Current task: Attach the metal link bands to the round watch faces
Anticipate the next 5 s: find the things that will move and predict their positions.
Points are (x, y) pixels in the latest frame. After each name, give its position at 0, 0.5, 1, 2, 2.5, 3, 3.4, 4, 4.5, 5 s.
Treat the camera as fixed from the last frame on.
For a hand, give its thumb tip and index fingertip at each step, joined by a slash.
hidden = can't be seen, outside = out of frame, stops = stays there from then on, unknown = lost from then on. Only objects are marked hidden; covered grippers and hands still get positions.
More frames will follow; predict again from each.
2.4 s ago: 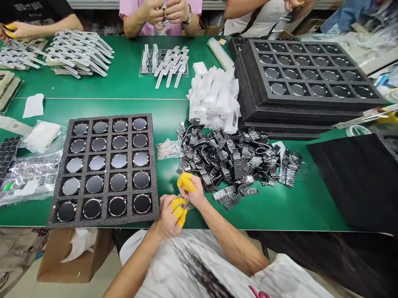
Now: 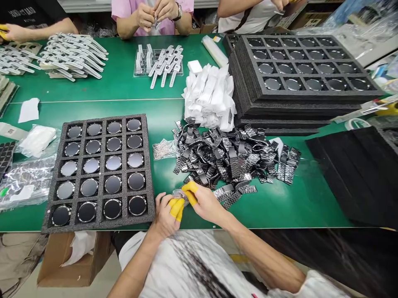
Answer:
black metal link band: hidden hidden hidden hidden hidden (171, 178) (175, 153) (168, 141) (165, 143) (165, 156)
left hand: (178, 208)/(185, 202) (176, 209)/(184, 208) (173, 211)/(183, 209) (187, 162)/(181, 159) (198, 172)/(192, 164) (151, 174)/(159, 172) (151, 173)/(161, 178) (170, 138)/(171, 146) (165, 136)/(168, 147) (167, 149)/(171, 157)
right hand: (188, 194)/(181, 193) (188, 201)/(185, 197) (194, 202)/(191, 202) unknown

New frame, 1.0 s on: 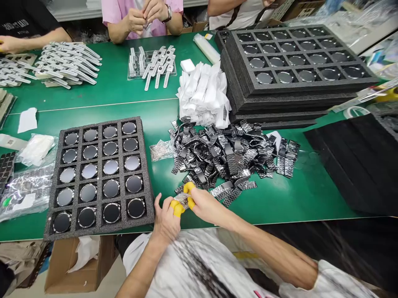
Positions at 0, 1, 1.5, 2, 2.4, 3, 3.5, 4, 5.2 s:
black metal link band: hidden hidden hidden (166, 180) (169, 154) (161, 143) (159, 145) (159, 158) (190, 134)
left hand: (172, 212)/(183, 210) (185, 162)/(179, 159) (195, 171)/(189, 164) (146, 177)/(154, 174) (146, 175)/(157, 179) (162, 140)/(165, 148) (158, 139)/(162, 149) (161, 151)/(166, 158) (130, 124)/(129, 125)

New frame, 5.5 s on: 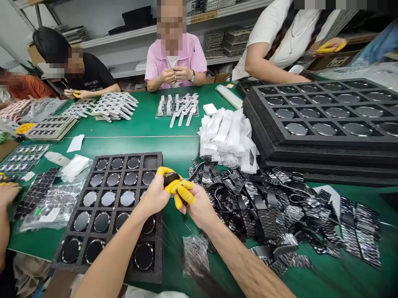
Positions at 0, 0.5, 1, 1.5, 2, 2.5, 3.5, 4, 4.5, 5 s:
round black watch face: (170, 178) (172, 186) (171, 185) (173, 185) (172, 184) (129, 163) (172, 183) (175, 187) (172, 184) (171, 186)
black metal link band: (188, 184) (187, 175) (189, 176) (191, 177) (189, 177) (153, 183) (182, 175) (187, 175) (180, 181) (178, 185)
left hand: (175, 182)/(175, 175) (168, 187)/(183, 179) (173, 194)/(188, 180) (178, 195)/(187, 182) (177, 196)/(188, 181) (142, 160)/(135, 161) (182, 190)/(179, 179) (185, 192)/(186, 178) (185, 187)/(183, 176) (185, 191)/(183, 178)
right hand: (179, 186)/(175, 194) (169, 194)/(175, 203) (179, 184)/(177, 196) (178, 185)/(176, 195) (179, 185)/(178, 196) (162, 204)/(166, 207) unknown

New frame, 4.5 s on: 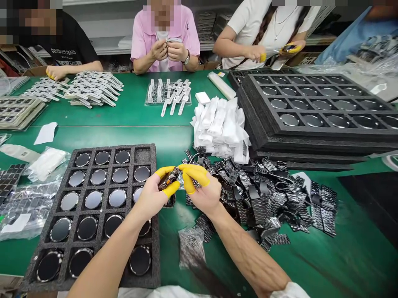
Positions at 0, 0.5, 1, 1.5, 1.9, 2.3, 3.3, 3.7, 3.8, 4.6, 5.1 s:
round black watch face: (168, 180) (167, 182) (167, 184) (155, 172) (163, 179) (164, 180) (164, 183) (166, 180) (167, 176) (142, 152) (141, 156)
black metal link band: (178, 177) (175, 181) (167, 206) (165, 185) (182, 171) (187, 169) (182, 174) (170, 194) (176, 190) (148, 150) (151, 155)
left hand: (184, 184)/(180, 171) (184, 188)/(179, 173) (188, 192)/(181, 187) (165, 174)/(168, 164) (156, 185)/(176, 169) (155, 186)/(178, 171) (172, 184)/(181, 175) (166, 175)/(176, 169) (167, 176)/(171, 161) (130, 160)/(139, 150) (140, 163)/(146, 152)
right hand: (185, 175)/(179, 174) (180, 173)/(179, 170) (182, 173)/(176, 178) (188, 172)/(179, 178) (175, 187)/(169, 193) (169, 188)/(168, 196) (175, 179)/(172, 189) (180, 174)/(176, 184) (179, 173)/(172, 175) (160, 154)/(147, 150) (185, 161)/(178, 153)

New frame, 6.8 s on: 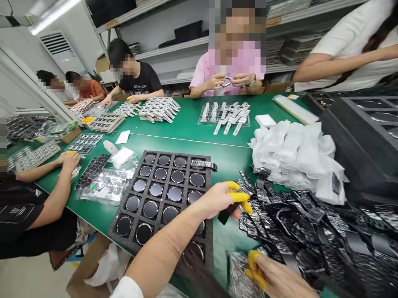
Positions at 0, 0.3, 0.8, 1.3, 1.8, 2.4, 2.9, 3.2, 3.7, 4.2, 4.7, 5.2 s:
round black watch face: (180, 161) (180, 161) (180, 161) (180, 161) (180, 161) (180, 161) (180, 161) (180, 160) (177, 152) (215, 169) (222, 186) (224, 182)
black metal link band: (229, 211) (235, 202) (236, 194) (235, 190) (246, 183) (247, 185) (243, 202) (259, 202) (263, 202) (242, 201) (246, 202) (242, 208)
left hand: (258, 201)/(243, 196) (249, 199)/(242, 192) (252, 181)/(240, 187) (246, 176)/(236, 180) (249, 180)/(241, 182) (254, 182)/(244, 184) (238, 168)/(256, 204) (182, 161)/(181, 160) (181, 155)/(180, 154) (229, 171)/(218, 167) (220, 188)/(241, 180) (224, 189)/(246, 178)

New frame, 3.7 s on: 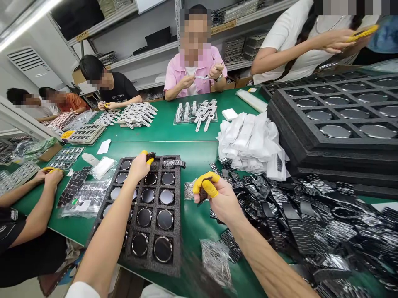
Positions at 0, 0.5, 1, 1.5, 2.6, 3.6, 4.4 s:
round black watch face: (150, 156) (178, 168) (187, 182) (187, 179) (181, 180) (168, 168) (164, 167)
black metal link band: (204, 192) (194, 194) (197, 195) (193, 200) (195, 200) (173, 181) (166, 178)
left hand: (152, 159)/(152, 159) (184, 169)/(179, 166) (182, 185)/(196, 175) (184, 185)/(199, 173) (192, 181)/(187, 175) (179, 165)/(175, 170) (172, 165)/(172, 166)
right hand: (203, 181)/(199, 187) (191, 181)/(186, 187) (185, 187)/(190, 198) (192, 180)/(192, 190) (195, 181)/(187, 185) (218, 235)/(218, 242) (225, 247)/(226, 254)

